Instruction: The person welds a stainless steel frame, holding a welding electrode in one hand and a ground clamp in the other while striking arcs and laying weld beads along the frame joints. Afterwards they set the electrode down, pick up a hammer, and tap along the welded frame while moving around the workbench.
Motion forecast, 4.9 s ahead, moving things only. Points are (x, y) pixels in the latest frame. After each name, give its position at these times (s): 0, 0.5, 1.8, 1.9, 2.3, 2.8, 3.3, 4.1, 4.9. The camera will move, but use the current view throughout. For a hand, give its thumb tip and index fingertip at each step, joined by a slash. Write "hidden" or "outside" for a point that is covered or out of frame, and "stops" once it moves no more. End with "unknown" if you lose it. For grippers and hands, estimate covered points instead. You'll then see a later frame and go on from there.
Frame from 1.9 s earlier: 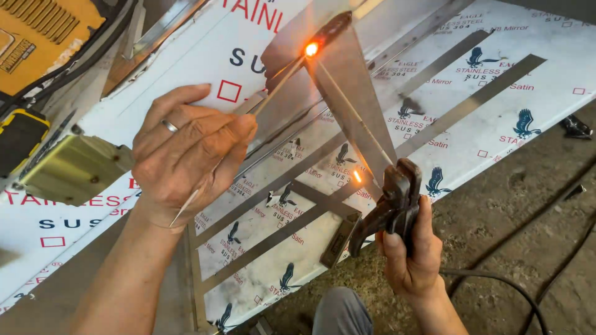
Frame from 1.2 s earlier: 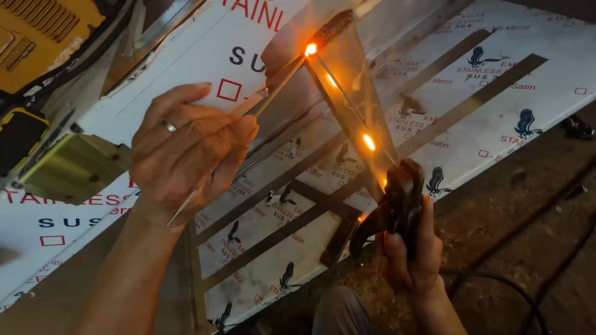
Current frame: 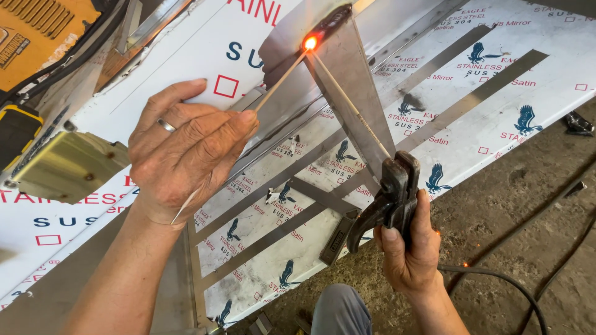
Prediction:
black electrode holder with electrode: (396, 198) (401, 202) (394, 197) (393, 197) (392, 194) (394, 196) (392, 194) (451, 202) (497, 214)
thin welding filler rod: (239, 132) (239, 132) (237, 134) (237, 134) (237, 135) (238, 136) (237, 136) (195, 146) (190, 117)
left hand: (257, 122)/(258, 114) (255, 118)/(254, 119) (256, 123)/(256, 118) (257, 123)/(256, 117) (256, 121)/(255, 121) (258, 122)/(254, 121) (250, 117)/(245, 124) (232, 122)/(209, 141) (211, 144)/(214, 148)
right hand: (391, 228)/(424, 193) (396, 232)/(429, 194) (389, 229)/(421, 193) (388, 228)/(419, 193) (387, 227)/(420, 191) (388, 226)/(421, 191) (389, 224)/(415, 182) (435, 235)/(488, 201) (475, 253)/(536, 218)

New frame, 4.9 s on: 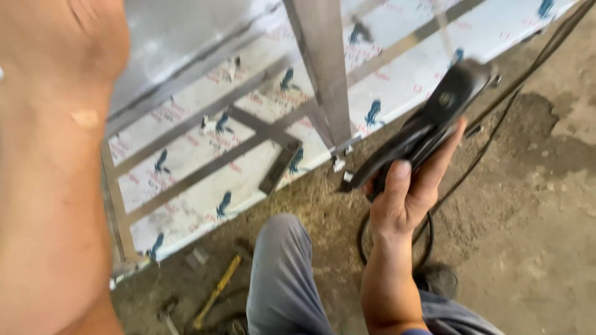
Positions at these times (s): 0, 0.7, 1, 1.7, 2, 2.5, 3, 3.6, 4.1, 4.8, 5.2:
black electrode holder with electrode: (430, 126) outside hidden hidden hidden hidden hidden hidden hidden hidden hidden
hammer with yellow handle: (219, 288) (219, 288) (219, 288) (219, 288) (219, 288) (219, 288) (219, 288) (219, 288) (219, 288) (231, 288) (229, 286)
left hand: (103, 2)/(110, 13) outside outside unknown
right hand: (406, 162)/(460, 130) outside unknown

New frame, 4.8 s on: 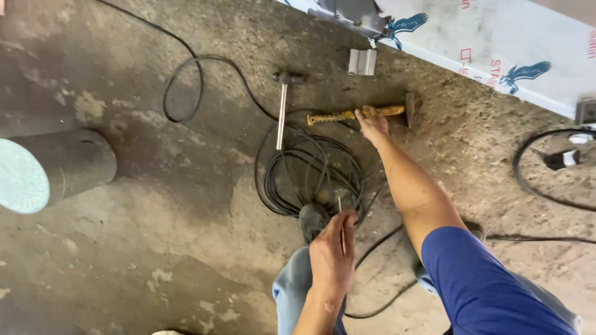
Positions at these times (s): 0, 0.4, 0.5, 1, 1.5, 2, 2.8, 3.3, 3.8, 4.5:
thin welding filler rod: (340, 208) (359, 198) (409, 208) hidden hidden hidden hidden hidden hidden hidden
hammer with yellow handle: (363, 114) (435, 142) (482, 152) hidden hidden hidden hidden hidden hidden hidden
left hand: (347, 220)/(348, 215) (373, 215)/(370, 201) (440, 229)/(431, 209) unknown
right hand: (354, 113)/(362, 110) (432, 127)/(434, 131) (493, 134)/(490, 144) unknown

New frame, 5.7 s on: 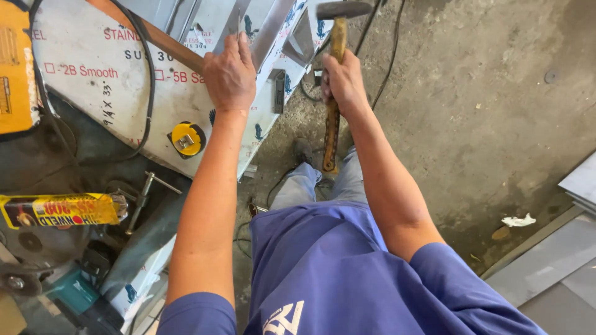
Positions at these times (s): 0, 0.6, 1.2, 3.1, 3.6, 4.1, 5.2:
thin welding filler rod: (239, 26) (235, 33) (233, 28) hidden hidden hidden outside
hammer with yellow handle: (334, 86) (357, 81) (362, 72) (357, 80) (381, 115) (412, 153) (237, 214)
right hand: (324, 58)/(328, 64) (334, 59)/(337, 63) (339, 50)/(341, 54) (330, 58)/(340, 62) (354, 95)/(362, 98) (384, 145)/(387, 144) (253, 212)/(244, 191)

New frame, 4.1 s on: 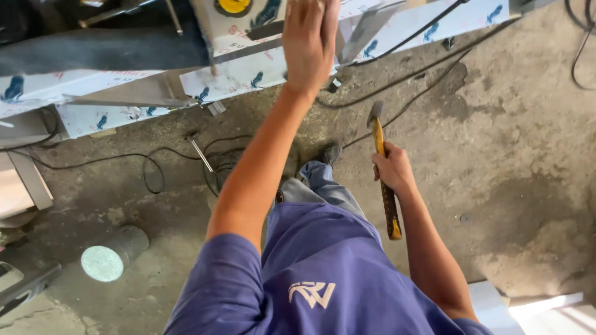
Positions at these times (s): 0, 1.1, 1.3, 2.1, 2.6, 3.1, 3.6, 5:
thin welding filler rod: hidden outside outside outside (380, 262) (345, 226) hidden (353, 1)
hammer with yellow handle: (385, 171) (217, 100) hidden hidden hidden hidden (174, 46) (347, 76)
right hand: (372, 149)/(373, 151) (236, 109)/(242, 86) (308, 158)/(313, 144) (403, 198)/(401, 193) (427, 210)/(424, 201) (363, 239)/(356, 228) (161, 77)/(172, 83) (355, 63)/(347, 70)

